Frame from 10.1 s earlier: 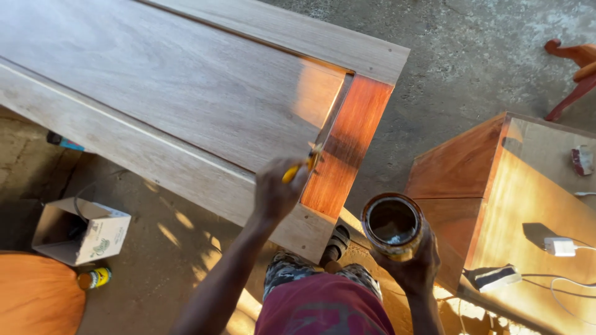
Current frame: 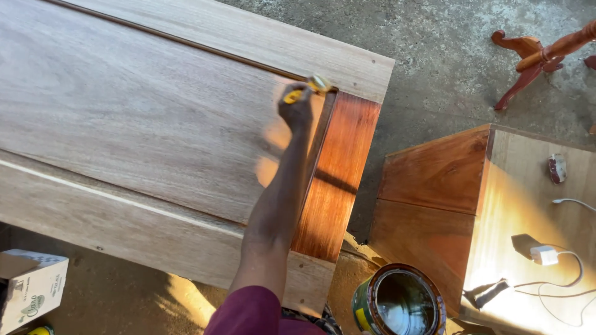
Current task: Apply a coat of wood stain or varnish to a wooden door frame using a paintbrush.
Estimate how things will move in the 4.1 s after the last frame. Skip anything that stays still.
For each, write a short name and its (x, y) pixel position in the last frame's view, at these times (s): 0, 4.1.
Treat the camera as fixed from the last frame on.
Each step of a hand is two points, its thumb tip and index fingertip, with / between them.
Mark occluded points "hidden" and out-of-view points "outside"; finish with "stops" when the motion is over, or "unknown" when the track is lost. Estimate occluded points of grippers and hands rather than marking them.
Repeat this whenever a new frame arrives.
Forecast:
yellow-handled paintbrush: (305, 90) (274, 210)
left hand: (303, 86)/(301, 87) (274, 214)/(273, 209)

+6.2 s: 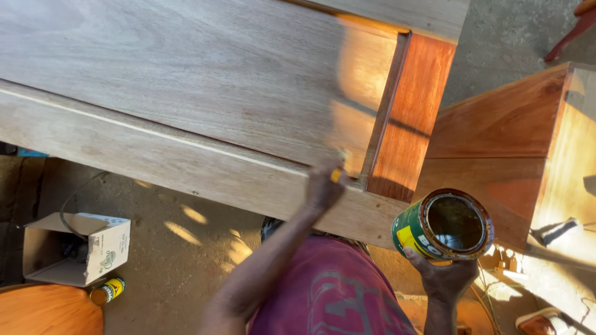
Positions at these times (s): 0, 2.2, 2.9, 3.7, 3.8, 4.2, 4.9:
yellow-handled paintbrush: (339, 167) (203, 111) (204, 93) (359, 175) (374, 182) (388, 180) (387, 176)
open green and yellow varnish can: (444, 227) (359, 201) (402, 200) (381, 192) (385, 194) (394, 197) (392, 196)
left hand: (344, 173)/(344, 171) (207, 112)/(206, 110) (213, 91)/(211, 90) (361, 165)/(359, 169) (379, 181)/(376, 178) (394, 190)/(388, 178) (393, 184)/(383, 174)
right hand: (410, 248)/(448, 231) (317, 257)/(368, 244) (371, 221)/(414, 196) (359, 217)/(404, 180) (360, 218)/(408, 181) (363, 214)/(417, 180) (362, 212)/(414, 179)

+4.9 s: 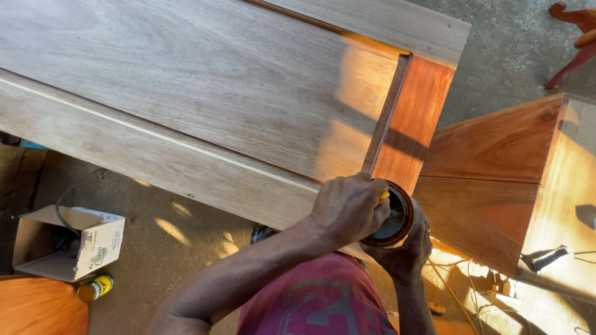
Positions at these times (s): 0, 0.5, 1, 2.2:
yellow-handled paintbrush: (384, 197) (385, 197) (340, 180) (342, 216)
left hand: (389, 205)/(380, 195) (387, 206)/(377, 193) (345, 175)/(346, 179) (331, 216)/(337, 209)

